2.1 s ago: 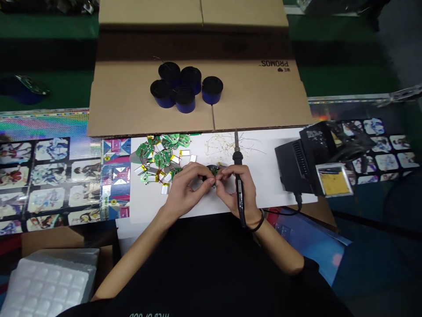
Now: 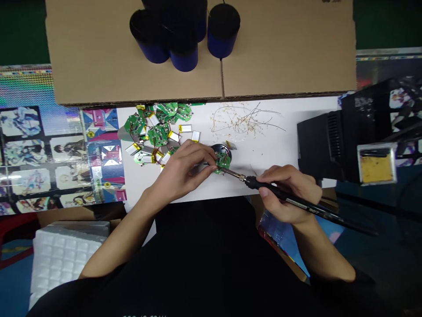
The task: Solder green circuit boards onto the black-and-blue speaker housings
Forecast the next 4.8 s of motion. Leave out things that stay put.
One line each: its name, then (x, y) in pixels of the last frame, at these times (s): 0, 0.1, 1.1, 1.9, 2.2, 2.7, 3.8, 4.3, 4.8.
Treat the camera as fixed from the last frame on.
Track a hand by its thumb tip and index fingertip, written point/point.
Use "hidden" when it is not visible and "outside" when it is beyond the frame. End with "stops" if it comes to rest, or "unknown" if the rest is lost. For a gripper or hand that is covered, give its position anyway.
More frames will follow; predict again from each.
black soldering iron: (254, 183) (255, 183) (248, 151) (284, 187) (254, 199) (249, 197) (268, 157) (272, 156) (207, 142)
black-and-blue speaker housing: (221, 156) (221, 156) (221, 156) (221, 156) (221, 156) (221, 156) (218, 155) outside hidden
green circuit board with battery: (223, 159) (223, 159) (226, 161) (228, 160) (228, 161) (227, 160) (222, 154) outside hidden
left hand: (216, 166)/(215, 168) (216, 165)/(215, 168) (221, 169)/(218, 166) (220, 168)/(222, 169) (220, 167)/(222, 169) (220, 166)/(222, 168) (211, 165)/(210, 166) outside (75, 19)/(61, 0)
right hand: (258, 186)/(259, 182) (257, 185)/(259, 182) (225, 174)/(228, 159) (288, 203)/(293, 184) (255, 209)/(257, 198) (250, 208)/(251, 197) (267, 165)/(273, 159) (270, 166)/(277, 157) (185, 167)/(188, 157)

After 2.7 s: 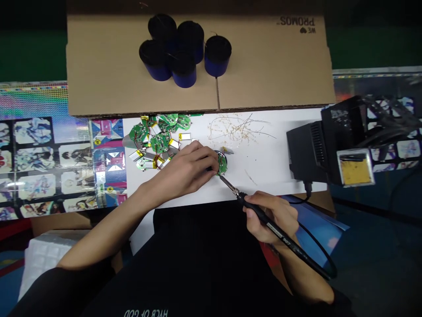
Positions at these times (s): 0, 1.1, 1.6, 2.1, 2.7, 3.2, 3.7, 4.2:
black soldering iron: (243, 199) (261, 162) (264, 161) (205, 148) (273, 139) (276, 154) (281, 157) (253, 159)
black-and-blue speaker housing: (218, 162) (211, 160) (34, 38) outside stops
black-and-blue speaker housing: (155, 60) (155, 60) (155, 60) (155, 60) (154, 73) (217, 161) stops
green circuit board with battery: (222, 164) (217, 158) outside outside stops
green circuit board with battery: hidden hidden (179, 164) (178, 164) (232, 144) (239, 159) (242, 162) (222, 165)
left hand: (216, 171)/(218, 172) (208, 170)/(207, 170) (50, 18)/(8, 40) (95, 47)/(85, 34) (162, 90)/(152, 84) (219, 172)/(218, 146) (217, 155)/(218, 155) (219, 164)/(211, 163)
right hand: (245, 209)/(244, 198) (259, 169)/(265, 164) (262, 170)/(268, 162) (184, 171)/(187, 162) (231, 159)/(248, 153) (240, 172)/(252, 163) (241, 175)/(254, 164) (220, 176)/(225, 165)

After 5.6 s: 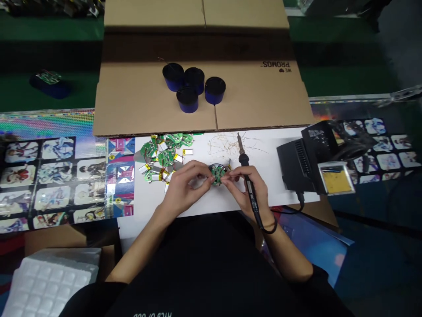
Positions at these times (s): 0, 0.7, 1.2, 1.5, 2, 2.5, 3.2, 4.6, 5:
black soldering iron: (245, 161) (249, 184) (243, 188) (243, 187) (263, 172) (234, 164) (232, 168) (244, 204) (242, 205)
right hand: (224, 181)/(231, 175) (251, 186)/(251, 182) (246, 191)/(243, 188) (244, 191)/(242, 188) (277, 184)/(268, 165) (219, 181)/(218, 173) (220, 185)/(218, 176) (249, 211)/(246, 202) (246, 215)/(241, 206)

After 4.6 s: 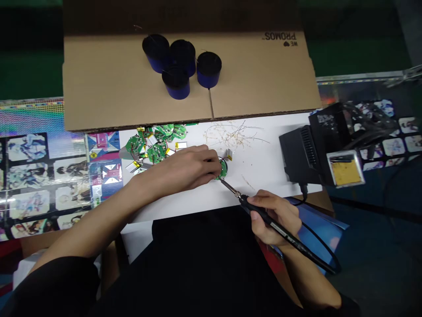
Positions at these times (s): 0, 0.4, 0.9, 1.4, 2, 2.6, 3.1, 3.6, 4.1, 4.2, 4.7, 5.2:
black soldering iron: (245, 202) (244, 203) (267, 196) (266, 165) (249, 168) (205, 156) (203, 145) (281, 140) (240, 146) (240, 145) (239, 161) (248, 155)
black-and-blue speaker housing: (220, 167) (220, 167) (220, 167) (219, 168) (40, 71) outside stops
black-and-blue speaker housing: (176, 83) (176, 83) (176, 83) (176, 83) (176, 83) (176, 82) (132, 84) (207, 171) (212, 169) (211, 167) (217, 165) (217, 165)
green circuit board with battery: (222, 170) (222, 170) (222, 170) (221, 168) (2, 57) outside stops
green circuit board with battery: hidden hidden hidden hidden hidden hidden (178, 159) (237, 169) (219, 172) (219, 171) stops
left hand: (218, 174)/(216, 178) (218, 174)/(216, 178) (217, 174)/(215, 178) (220, 180)/(215, 176) (59, 66)/(33, 73) (170, 102)/(164, 73) (147, 108)/(120, 95) (200, 183)/(203, 168) (210, 176)/(214, 149) (210, 170)/(208, 151) (213, 165)/(212, 164) (216, 169)/(212, 170)
right hand: (251, 209)/(248, 201) (248, 212)/(243, 205) (268, 206)/(274, 195) (263, 176)/(270, 166) (250, 176)/(251, 171) (189, 175)/(188, 169) (184, 165)/(185, 160) (245, 164)/(255, 157) (222, 167)/(223, 162) (220, 164)/(220, 160) (217, 180)/(221, 173) (220, 177)/(227, 171)

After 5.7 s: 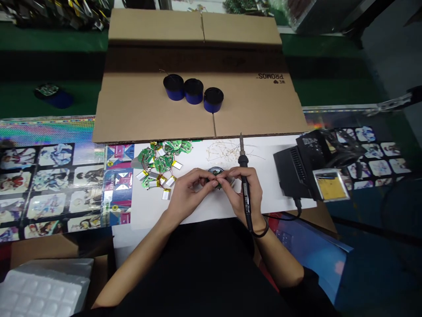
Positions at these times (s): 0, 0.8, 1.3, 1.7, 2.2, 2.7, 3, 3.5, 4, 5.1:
black soldering iron: (243, 162) (253, 170) (256, 185) (246, 195) (242, 194) (258, 177) (238, 173) (237, 166) (252, 210) (251, 212)
right hand: (221, 179)/(232, 176) (259, 185)/(256, 168) (259, 187)/(260, 183) (250, 199)/(249, 194) (244, 198)/(244, 194) (255, 195)/(252, 180) (218, 192)/(222, 181) (225, 187)/(226, 178) (254, 217)/(256, 206) (254, 219)/(255, 211)

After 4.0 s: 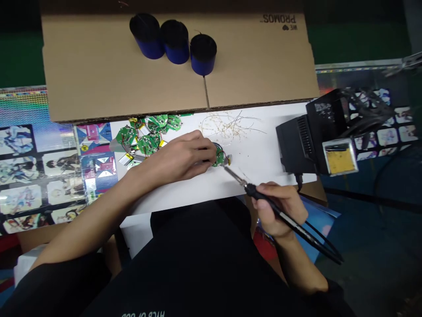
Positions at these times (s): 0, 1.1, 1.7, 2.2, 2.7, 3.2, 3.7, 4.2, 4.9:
black soldering iron: (252, 190) (251, 192) (269, 164) (245, 141) (171, 144) (220, 129) (312, 110) (282, 130) (275, 138)
black-and-blue speaker housing: (216, 154) (216, 154) (214, 155) (143, 124) outside outside stops
black-and-blue speaker housing: (147, 35) (147, 35) (147, 35) (147, 35) (147, 35) (146, 38) (204, 161) stops
green circuit board with battery: (219, 157) (218, 155) (218, 155) (132, 116) outside outside stops
green circuit board with battery: hidden hidden hidden hidden hidden (185, 148) (231, 143) (218, 150) (236, 151)
left hand: (214, 162)/(214, 166) (215, 162)/(212, 168) (212, 168)/(212, 165) (149, 142)/(130, 133) (8, 48)/outside (159, 50)/(140, 40) (200, 172)/(194, 159) (217, 150)/(215, 134) (217, 167)/(197, 145)
right hand: (254, 197)/(257, 186) (254, 199)/(256, 192) (262, 178)/(275, 166) (216, 162)/(220, 155) (159, 168)/(158, 163) (202, 153)/(196, 147) (258, 142)/(282, 129) (234, 159)/(250, 142) (232, 165)/(248, 150)

